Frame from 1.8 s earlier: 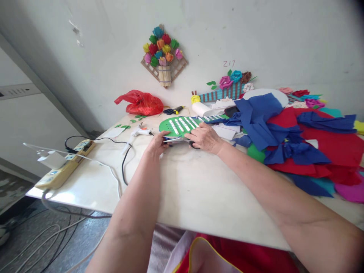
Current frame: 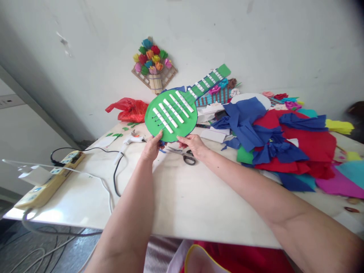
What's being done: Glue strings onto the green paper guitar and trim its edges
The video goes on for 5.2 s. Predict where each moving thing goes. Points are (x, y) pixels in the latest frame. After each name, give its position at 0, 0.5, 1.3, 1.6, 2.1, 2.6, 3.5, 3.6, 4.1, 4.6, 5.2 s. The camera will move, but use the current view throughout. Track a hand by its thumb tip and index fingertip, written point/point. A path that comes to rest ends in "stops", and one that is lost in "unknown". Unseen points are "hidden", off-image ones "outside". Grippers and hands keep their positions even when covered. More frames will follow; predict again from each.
green paper guitar: (178, 111) (179, 111) (182, 107) (181, 108) (180, 112) (180, 115) (187, 113) (189, 114) (185, 115) (186, 118) (185, 119)
left hand: (163, 132)/(164, 135) (165, 133)/(167, 136) (167, 133)/(167, 138) (165, 133)/(167, 137) (165, 132)/(168, 138) (164, 132)/(164, 139) (162, 131)/(168, 140) (168, 134)/(172, 141) (169, 136)/(170, 138) (170, 136)/(173, 143) (167, 134)/(167, 135)
right hand: (176, 137)/(180, 143) (176, 136)/(177, 145) (172, 143)/(176, 144) (177, 138)/(177, 145) (176, 138)/(179, 145) (174, 143)/(177, 146) (186, 129)/(186, 137) (186, 129)/(184, 138) (186, 128)/(183, 139) (183, 132)/(183, 140) (182, 134)/(183, 142)

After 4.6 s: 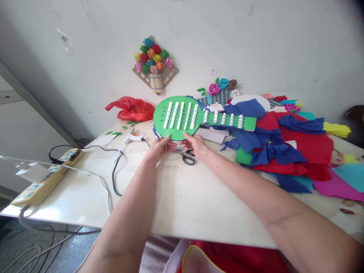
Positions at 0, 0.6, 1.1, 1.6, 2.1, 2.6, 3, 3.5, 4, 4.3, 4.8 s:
green paper guitar: (186, 118) (185, 120) (175, 119) (171, 118) (171, 123) (177, 125) (180, 127) stops
black-handled scissors: (185, 156) (185, 156) (184, 155) (187, 149) (189, 136) (185, 141) (184, 141) (183, 140) stops
left hand: (170, 135)/(173, 143) (167, 134)/(167, 135) (159, 133)/(159, 132) (156, 133)/(157, 132) (156, 133)/(157, 134) (157, 136)/(159, 135) (159, 137)/(162, 136) (159, 136)/(161, 135) stops
right hand: (183, 132)/(183, 140) (181, 134)/(182, 142) (187, 157)/(186, 149) (196, 153)/(189, 151) (192, 145)/(191, 136) (190, 144)/(187, 137) (190, 143)/(184, 137) (190, 141)/(182, 136) stops

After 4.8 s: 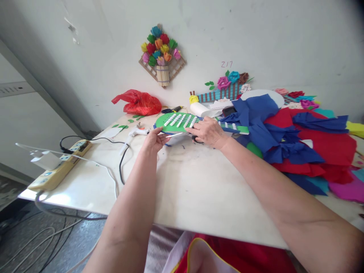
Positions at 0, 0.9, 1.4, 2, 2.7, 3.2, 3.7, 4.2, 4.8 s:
right hand: (196, 136)/(187, 130) (194, 140)/(188, 134) (194, 142)/(188, 136) (192, 145)/(189, 136) (194, 141)/(188, 135) (192, 141)/(188, 134) (191, 143)/(188, 134) (192, 142)/(187, 133) (193, 139)/(187, 132)

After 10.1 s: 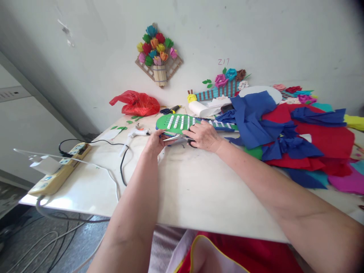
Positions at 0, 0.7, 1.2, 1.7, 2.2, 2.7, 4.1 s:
green paper guitar: (183, 124) (183, 123) (184, 122) (184, 121) (178, 114) (176, 115) (178, 109)
black-handled scissors: (183, 137) (182, 137) (183, 137) (184, 137) (184, 145) (193, 148) (192, 147)
right hand: (189, 141)/(185, 133) (191, 139)/(184, 133) (190, 139)/(184, 134) (190, 141)/(185, 135) (186, 151)/(186, 144) (193, 156)/(193, 151) unknown

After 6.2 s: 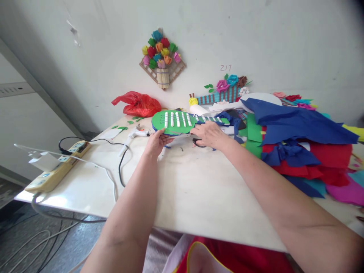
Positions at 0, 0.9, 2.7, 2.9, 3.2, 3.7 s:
black-handled scissors: (193, 139) (188, 138) (184, 139) stops
right hand: (193, 144)/(193, 134) (195, 141)/(187, 134) stops

